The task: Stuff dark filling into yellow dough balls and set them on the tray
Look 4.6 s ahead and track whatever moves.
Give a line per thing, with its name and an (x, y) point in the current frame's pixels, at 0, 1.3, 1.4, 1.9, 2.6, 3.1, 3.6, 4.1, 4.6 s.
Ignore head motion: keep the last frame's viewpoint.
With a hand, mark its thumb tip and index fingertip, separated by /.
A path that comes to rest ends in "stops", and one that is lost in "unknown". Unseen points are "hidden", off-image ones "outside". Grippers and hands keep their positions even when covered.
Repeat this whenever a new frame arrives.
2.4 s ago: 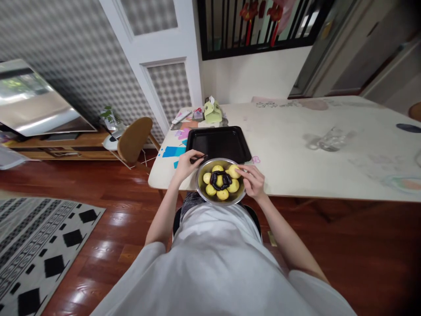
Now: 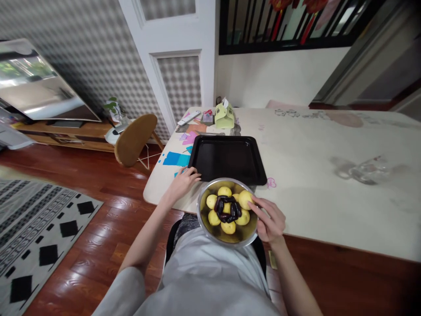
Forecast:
left hand: (199, 179)/(201, 177) (233, 213)/(231, 205) (230, 210)/(229, 202) (206, 214)/(216, 208) (211, 207)/(221, 203) (231, 217)/(233, 199) (238, 220)/(240, 197) (236, 215)/(240, 200) (237, 216)/(238, 201)

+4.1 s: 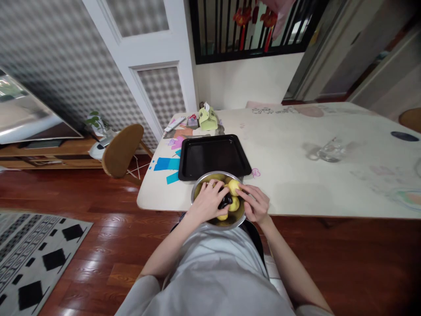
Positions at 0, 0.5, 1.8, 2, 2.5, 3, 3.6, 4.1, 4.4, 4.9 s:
handful of dark oblong pieces: (226, 200) (226, 200) (223, 202) (224, 203) (222, 200) (193, 165) (193, 169) (193, 167) (191, 175) (191, 175)
left hand: (228, 206)/(230, 191) (229, 207)/(228, 193) (228, 206)/(229, 201) (228, 205)/(228, 200) (229, 201)/(226, 197) (196, 162)/(196, 162) (198, 168)/(198, 167) (195, 166)/(199, 162) (199, 183)/(200, 182) (200, 201)/(201, 201)
right hand: (246, 202)/(236, 190) (245, 201)/(236, 191) (245, 200)/(234, 190) (245, 200)/(235, 191) (232, 210)/(229, 204) (230, 213)/(230, 211) (220, 174)/(220, 173) (206, 168)/(205, 167) (211, 169)/(209, 168) (211, 201)/(205, 198)

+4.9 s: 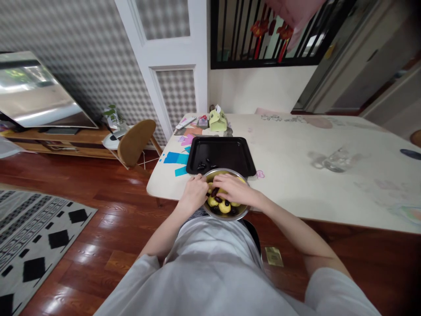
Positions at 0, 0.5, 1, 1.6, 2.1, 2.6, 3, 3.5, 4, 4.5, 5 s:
left hand: (205, 195)/(206, 194) (192, 168)/(192, 169) (195, 169)/(194, 169) (218, 211)/(221, 202) (216, 209)/(222, 201) (215, 209)/(220, 202) (216, 207)/(220, 205) (217, 209)/(220, 204) (217, 211)/(221, 205) (220, 210)/(224, 205) (199, 165)/(200, 162)
right hand: (216, 195)/(210, 192) (220, 162)/(218, 162) (216, 167)/(216, 167) (229, 205)/(226, 204) (233, 210)/(225, 199) (231, 205)/(225, 197) (233, 207)/(227, 201) (230, 181)/(228, 177) (208, 163)/(203, 164) (231, 171)/(227, 168) (246, 191)/(246, 183)

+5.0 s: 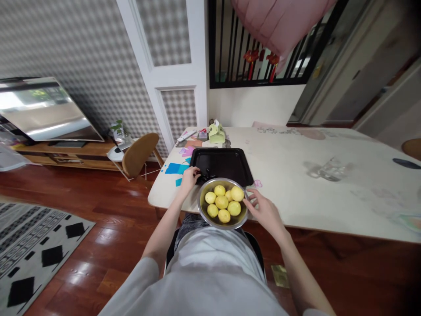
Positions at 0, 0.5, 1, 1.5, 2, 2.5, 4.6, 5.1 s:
stainless steel bowl: (223, 204) (229, 203) (243, 162) (238, 157) (235, 152) (237, 147) (217, 202) (217, 202)
yellow ball: (237, 193) (242, 190) (253, 153) (198, 165) stops
yellow ball: (224, 216) (230, 214) (242, 172) (241, 165) (240, 162) (230, 176) (230, 173) (222, 200)
yellow ball: (212, 211) (218, 209) (234, 170) (234, 166) (232, 162) (219, 171) stops
yellow ball: (234, 208) (240, 205) (251, 166) (245, 158) (241, 153) (225, 165) stops
yellow ball: (210, 197) (214, 196) (229, 160) (228, 158) (224, 154) (201, 158) stops
yellow ball: (220, 190) (224, 189) (239, 154) (233, 149) (229, 145) (212, 160) stops
yellow ball: (222, 202) (226, 200) (239, 162) (235, 156) (231, 153) (220, 157) stops
yellow ball: (229, 195) (233, 193) (248, 157) (244, 150) (240, 146) (235, 160) (228, 159) (228, 159)
left hand: (199, 175)/(201, 172) (216, 178)/(220, 173) (221, 180)/(221, 178) stops
right hand: (245, 199)/(245, 192) (249, 198)/(246, 199) (262, 160)/(263, 159) (252, 150)/(253, 150) (247, 145)/(248, 145) (247, 141)/(248, 140) (229, 176)/(229, 170) (224, 203)/(218, 199)

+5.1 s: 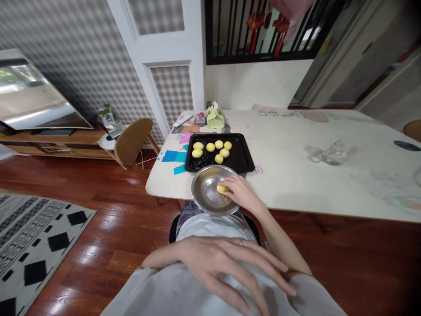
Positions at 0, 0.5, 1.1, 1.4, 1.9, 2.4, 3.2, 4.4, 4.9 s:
yellow ball: (197, 154) (197, 154) (198, 153) (198, 153) (207, 163) (215, 180) (222, 199) stops
yellow ball: (219, 159) (219, 159) (219, 159) (219, 159) (219, 159) (219, 159) (219, 159) (217, 158) (214, 166)
left hand: outside (225, 205)/(231, 207) (198, 157)/(199, 150) (198, 156)/(199, 150) (210, 169)/(205, 159) (214, 186)/(219, 177) (214, 189)/(219, 178) (217, 162)/(222, 154) (216, 171)/(216, 161)
right hand: (223, 191)/(218, 187) (229, 186)/(225, 183) (246, 182)/(238, 179) (243, 184)/(236, 181) (241, 190)/(232, 183) stops

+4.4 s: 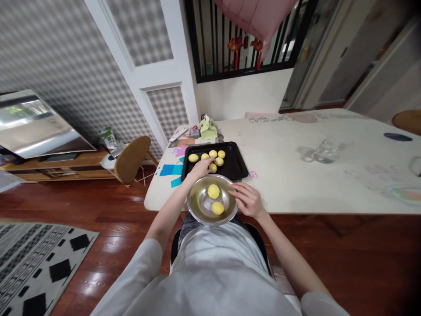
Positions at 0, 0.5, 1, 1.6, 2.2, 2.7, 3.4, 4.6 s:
yellow ball: (212, 168) (207, 176) (205, 193) (204, 195) (204, 200) stops
yellow ball: (219, 162) (219, 162) (219, 162) (219, 162) (218, 161) (221, 165) (218, 195) (218, 197)
left hand: (212, 171)/(217, 163) (210, 180)/(209, 170) (205, 198)/(207, 192) (209, 202)/(214, 190) (212, 203)/(218, 191) (212, 202)/(216, 188) (213, 203)/(219, 190) (212, 194)/(217, 186)
right hand: (236, 198)/(227, 193) (236, 198)/(227, 194) (236, 199)/(228, 195) (238, 197)/(229, 194) (227, 165)/(215, 160) (227, 168)/(220, 160) (224, 198)/(220, 192) (232, 206)/(221, 197)

